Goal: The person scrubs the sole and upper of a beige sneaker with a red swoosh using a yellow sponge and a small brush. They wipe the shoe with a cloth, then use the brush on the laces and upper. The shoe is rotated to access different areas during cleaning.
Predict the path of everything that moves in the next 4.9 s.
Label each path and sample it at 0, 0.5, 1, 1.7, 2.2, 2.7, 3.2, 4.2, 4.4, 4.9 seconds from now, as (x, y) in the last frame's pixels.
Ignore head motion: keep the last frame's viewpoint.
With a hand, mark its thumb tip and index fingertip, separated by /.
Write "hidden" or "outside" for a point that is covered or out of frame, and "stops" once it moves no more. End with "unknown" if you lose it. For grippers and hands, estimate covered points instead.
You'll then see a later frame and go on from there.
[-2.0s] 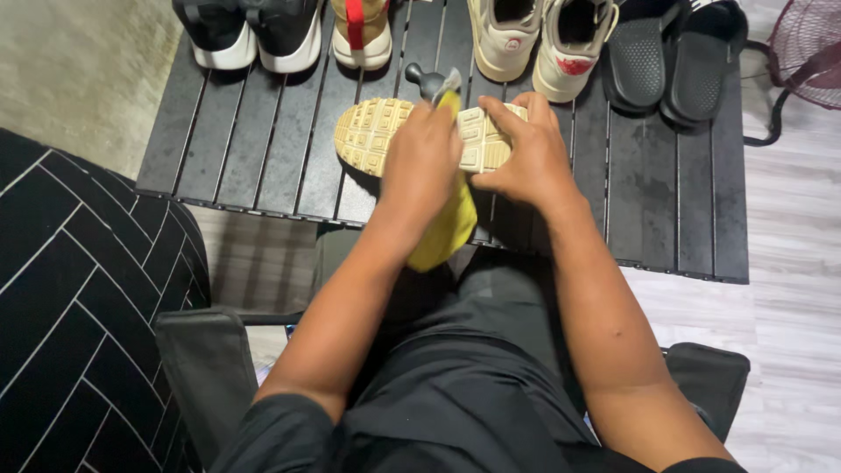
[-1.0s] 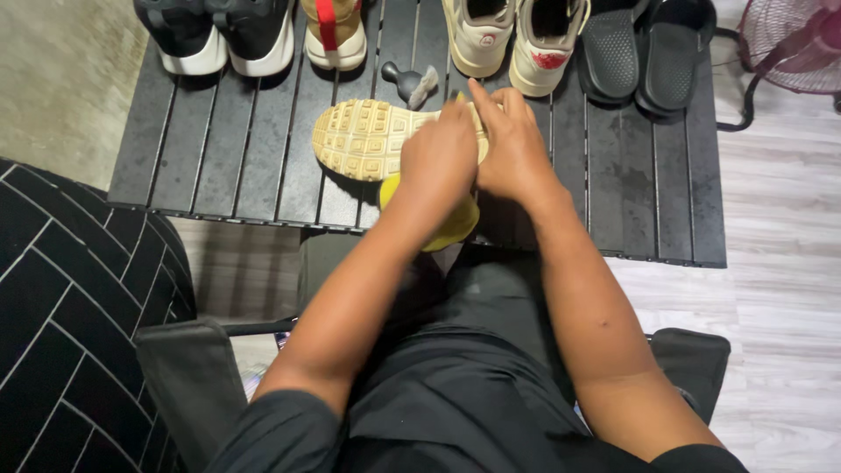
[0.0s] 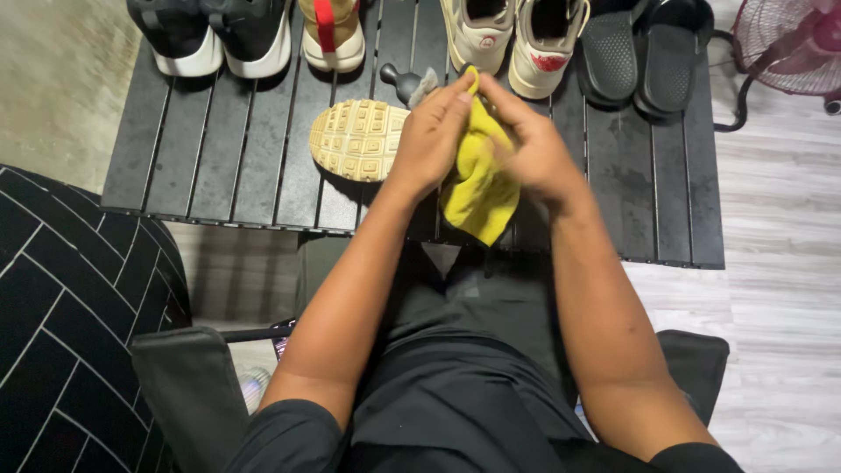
beige sneaker with red swoosh: (399, 139) (411, 135) (408, 143) (407, 139) (412, 140) (418, 141) (415, 142) (415, 141) (415, 138) (416, 145)
yellow and grey cloth: (478, 173) (515, 147) (491, 181) (506, 174) (514, 168) (525, 122) (518, 121) (516, 152) (524, 175) (536, 180)
left hand: (464, 100)/(473, 79) (465, 177)/(457, 113) (467, 186)/(441, 74) (474, 189)/(438, 68) (475, 192)/(444, 70) (471, 185)/(467, 82) (473, 180)/(462, 85) (468, 185)/(473, 96) (464, 187)/(475, 97) (463, 194)/(476, 101)
right hand: (480, 140)/(478, 75) (518, 110)/(521, 86) (469, 133)/(469, 128) (470, 132)/(460, 119) (492, 124)/(473, 112) (474, 126)/(471, 97) (462, 122)/(468, 94) (495, 115)/(513, 96) (501, 132)/(516, 110) (526, 125)/(537, 112)

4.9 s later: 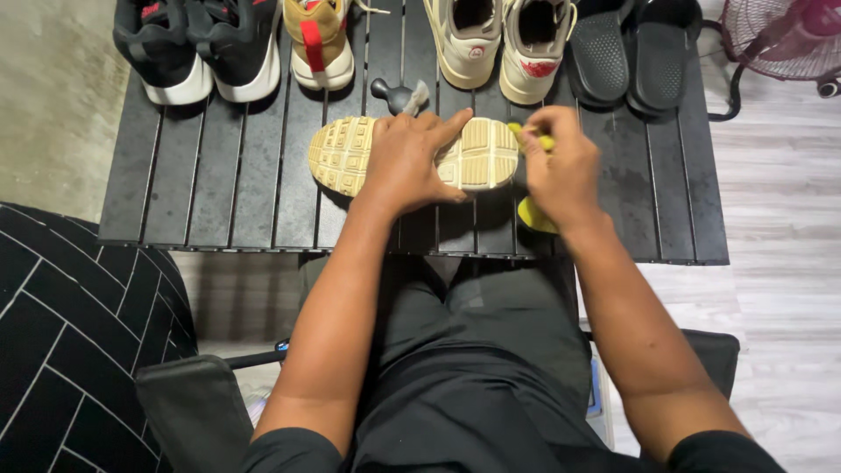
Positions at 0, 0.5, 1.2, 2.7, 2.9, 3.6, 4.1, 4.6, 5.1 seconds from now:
yellow and grey cloth: (535, 184) (508, 192) (527, 198) (489, 225) (493, 224) (509, 220) (533, 146) (538, 133) (521, 169)
right hand: (522, 129)/(532, 116) (504, 136)/(511, 113) (507, 143)/(508, 113) (467, 170)/(470, 135) (481, 157)/(476, 127) (490, 162)/(478, 145) (474, 155)/(459, 125) (497, 130)/(481, 107) (489, 131)/(486, 111)

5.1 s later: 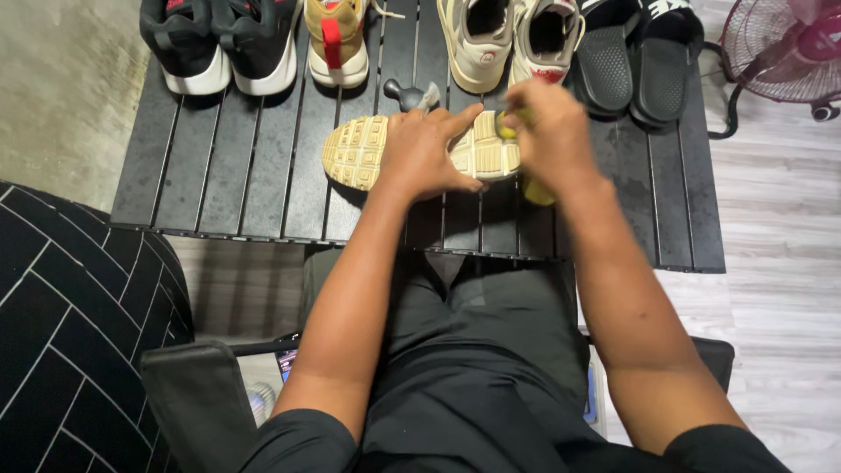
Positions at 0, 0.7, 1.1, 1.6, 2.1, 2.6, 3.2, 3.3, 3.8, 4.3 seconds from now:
yellow and grey cloth: (531, 171) (550, 132) (540, 150) (527, 173) (515, 197) (541, 165) (529, 195) (518, 161) (535, 153) (519, 145)
right hand: (501, 133)/(499, 112) (478, 131)/(474, 115) (472, 122)/(476, 102) (494, 144)/(500, 133) (506, 164)/(497, 143) (483, 159)/(485, 135) (514, 162)/(505, 139) (524, 157)/(521, 137) (521, 111)/(530, 91) (503, 119)/(489, 86)

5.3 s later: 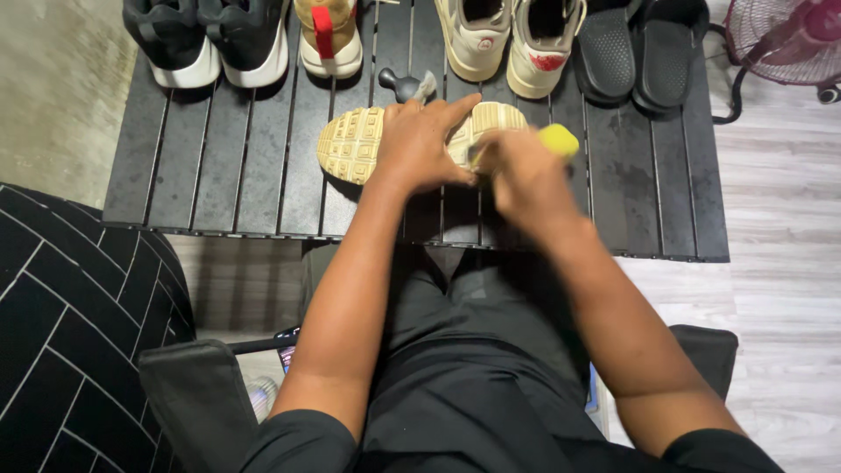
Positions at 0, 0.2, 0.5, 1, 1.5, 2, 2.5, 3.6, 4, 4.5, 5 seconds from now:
beige sneaker with red swoosh: (420, 141) (419, 140) (421, 140) (422, 139) (428, 137) (453, 147) (452, 149) (456, 146) (465, 134) (387, 133) (391, 136)
yellow and grey cloth: (549, 142) (520, 186) (517, 185) (503, 193) (518, 199) (549, 168) (526, 183) (546, 149) (426, 142) (395, 161) (410, 104)
left hand: (472, 183)/(477, 92) (477, 184)/(475, 91) (475, 183)/(477, 92) (472, 188)/(473, 95) (425, 188)/(403, 113) (446, 187)/(446, 125) (441, 182)/(449, 127) (446, 182)/(447, 117) (420, 107)/(398, 94) (469, 149)/(466, 136) (405, 119)/(411, 120)
right hand: (500, 148)/(496, 130) (516, 147)/(518, 131) (512, 144)/(518, 138) (499, 149)/(498, 136) (527, 137)/(535, 130) (513, 144)/(506, 132) (539, 130)/(525, 118) (503, 145)/(497, 142) (519, 100)/(534, 67) (435, 166)/(466, 140) (423, 179)/(474, 129)

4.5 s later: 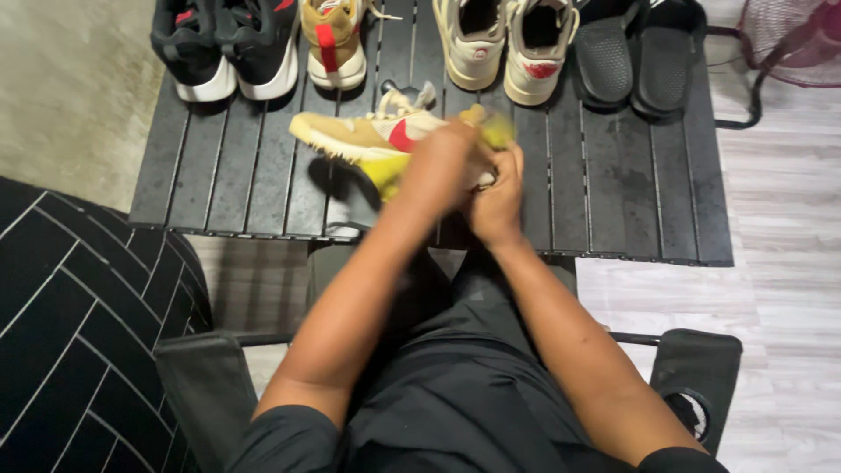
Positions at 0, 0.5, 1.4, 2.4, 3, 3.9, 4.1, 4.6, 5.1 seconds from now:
yellow and grey cloth: (407, 168) (422, 114) (399, 168) (361, 157) (330, 161) (377, 154) (327, 142) (325, 142) (317, 149)
left hand: (478, 156)/(475, 143) (417, 128)/(422, 129) (423, 144)/(430, 146) (351, 125)/(363, 122) (340, 121)/(342, 116) (387, 156)/(394, 135) (362, 136)/(365, 124) (345, 134)/(344, 124) (350, 136)/(352, 120)
right hand: (447, 173)/(477, 147) (435, 186)/(483, 137) (432, 189)/(480, 124) (435, 196)/(454, 137) (442, 199)/(459, 133) (442, 199)/(457, 131) (444, 197)/(460, 131) (444, 198)/(460, 131) (439, 204)/(455, 137)

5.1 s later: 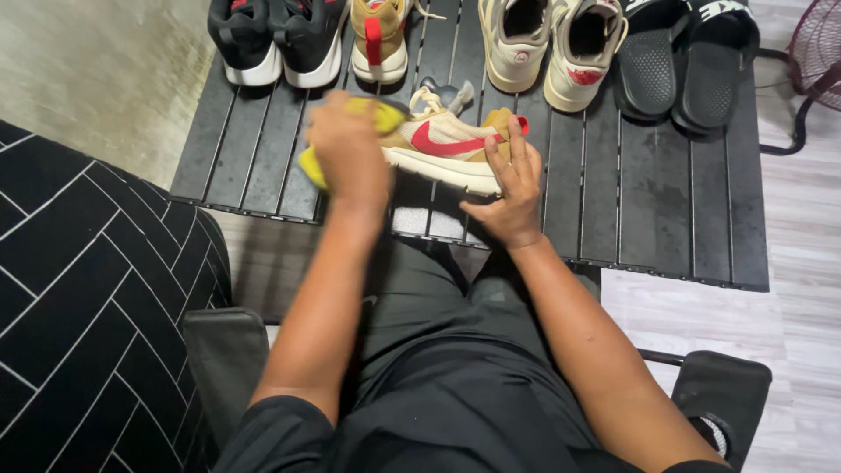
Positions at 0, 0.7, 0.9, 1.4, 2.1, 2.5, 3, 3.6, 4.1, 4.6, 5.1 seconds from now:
beige sneaker with red swoosh: (427, 145) (423, 147) (425, 143) (427, 147) (423, 148) (433, 154) (427, 163) (476, 158) (479, 155) (484, 162) (484, 160)
yellow and grey cloth: (348, 138) (403, 150) (427, 165) (376, 147) (433, 176) (472, 175) (478, 172) (504, 164) (546, 164) (522, 180) (549, 163)
left hand: (382, 128)/(385, 112) (444, 132)/(447, 125) (420, 137)/(418, 135) (394, 118)/(400, 113) (436, 121)/(429, 126) (458, 127)/(449, 108) (434, 196)/(413, 135) (460, 195)/(451, 155) (462, 198)/(451, 164) (495, 182)/(464, 153) (493, 195)/(498, 129)
right hand: (463, 202)/(486, 135) (462, 198)/(484, 137) (465, 200)/(488, 135) (465, 199)/(485, 133) (465, 197)/(487, 134) (479, 187)/(521, 101) (474, 168)/(470, 142) (510, 159)/(522, 142) (532, 169)/(536, 146) (528, 177)/(538, 157) (544, 129)/(554, 113)

